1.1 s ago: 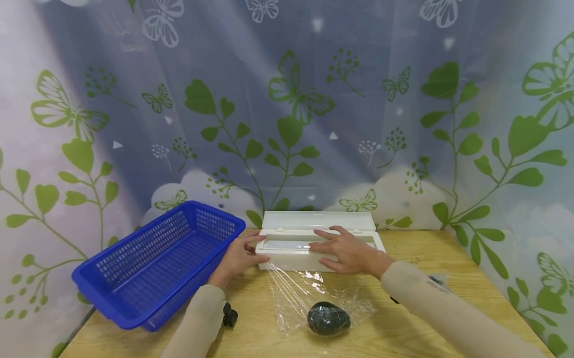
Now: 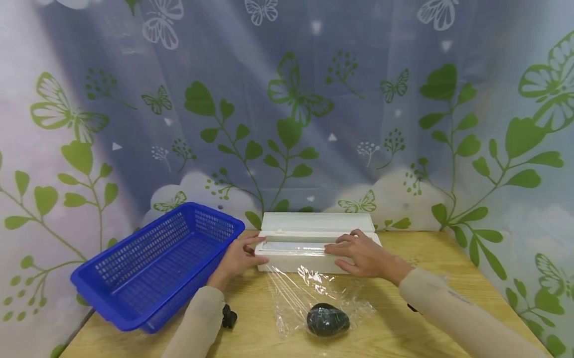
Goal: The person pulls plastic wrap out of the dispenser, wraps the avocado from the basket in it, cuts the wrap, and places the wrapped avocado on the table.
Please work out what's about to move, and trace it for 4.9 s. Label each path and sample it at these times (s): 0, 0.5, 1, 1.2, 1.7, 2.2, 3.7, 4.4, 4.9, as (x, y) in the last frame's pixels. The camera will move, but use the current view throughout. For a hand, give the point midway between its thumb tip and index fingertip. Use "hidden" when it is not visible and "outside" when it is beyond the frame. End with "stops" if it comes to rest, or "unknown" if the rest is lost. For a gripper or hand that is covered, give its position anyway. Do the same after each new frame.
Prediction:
left hand: (267, 244) (267, 245) (268, 245) (268, 245) (267, 245) (268, 245) (267, 239) (273, 242) (304, 299)
right hand: (328, 253) (337, 253) (349, 253) (350, 253) (362, 252) (370, 252) (368, 253) (358, 265) (340, 295)

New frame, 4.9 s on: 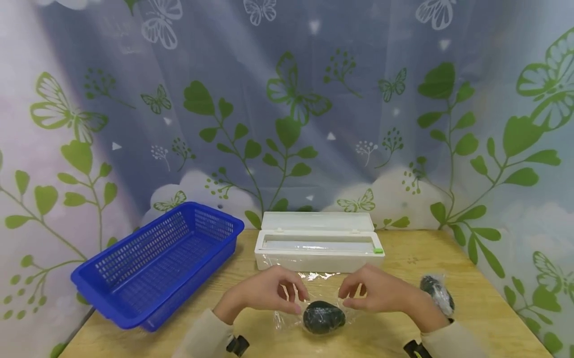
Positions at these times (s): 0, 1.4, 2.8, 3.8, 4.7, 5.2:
dark green avocado: (323, 317) (321, 313) (316, 304) (316, 311) stops
clear plastic wrap sheet: (317, 297) (319, 302) (317, 299) (317, 310) (315, 313) (326, 318)
left hand: (302, 298) (316, 300) (309, 296) (310, 300) (309, 297) (311, 294)
right hand: (338, 294) (328, 304) (319, 298) stops

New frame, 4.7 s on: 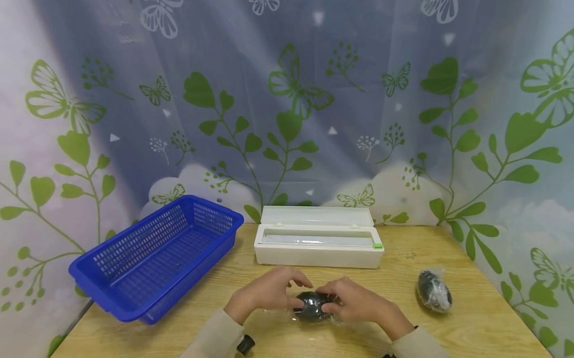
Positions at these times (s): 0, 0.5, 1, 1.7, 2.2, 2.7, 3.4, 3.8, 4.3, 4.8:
dark green avocado: (313, 306) (314, 304) (313, 304) (312, 305) (312, 306) (310, 307) (310, 306) (311, 293) (312, 278) (311, 273)
clear plastic wrap sheet: (314, 307) (325, 312) (318, 317) (312, 318) (310, 321) (308, 321) (309, 321) (308, 312) (312, 295) (310, 269)
left hand: (309, 292) (311, 289) (308, 286) (311, 285) (309, 291) (306, 290) (308, 290) (308, 277) (309, 268) (303, 255)
right hand: (314, 296) (315, 292) (315, 292) (312, 288) (312, 293) (311, 294) (314, 296) (315, 285) (315, 269) (314, 269)

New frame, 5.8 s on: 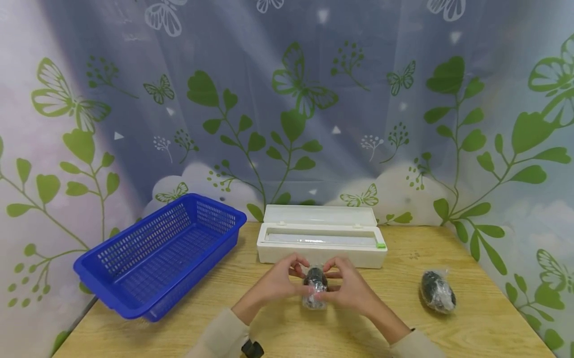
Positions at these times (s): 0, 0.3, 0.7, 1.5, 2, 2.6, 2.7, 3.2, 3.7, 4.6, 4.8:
dark green avocado: (315, 286) (316, 299) stops
left hand: (311, 273) (314, 284) (314, 281) (315, 274) (313, 286) stops

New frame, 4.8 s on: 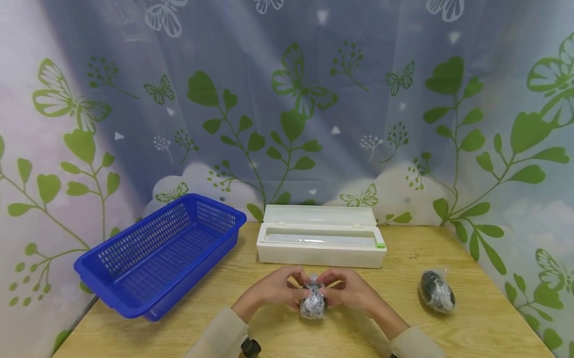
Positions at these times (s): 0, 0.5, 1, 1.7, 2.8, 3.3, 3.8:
dark green avocado: (313, 300) (317, 299) (352, 287) (391, 285) (404, 284) (412, 284) (412, 284)
clear plastic wrap sheet: (313, 302) (317, 301) (352, 289) (391, 287) (405, 286) (414, 287) (414, 287)
plastic-wrapped dark avocado: (437, 290) (437, 290) (437, 290) (437, 290) (437, 290) (456, 298) (469, 292)
left hand: (309, 284) (315, 280) (346, 270) (381, 267) (387, 266) (373, 267) (355, 263)
right hand: (317, 280) (322, 278) (353, 268) (388, 266) (395, 260) (393, 255) (375, 260)

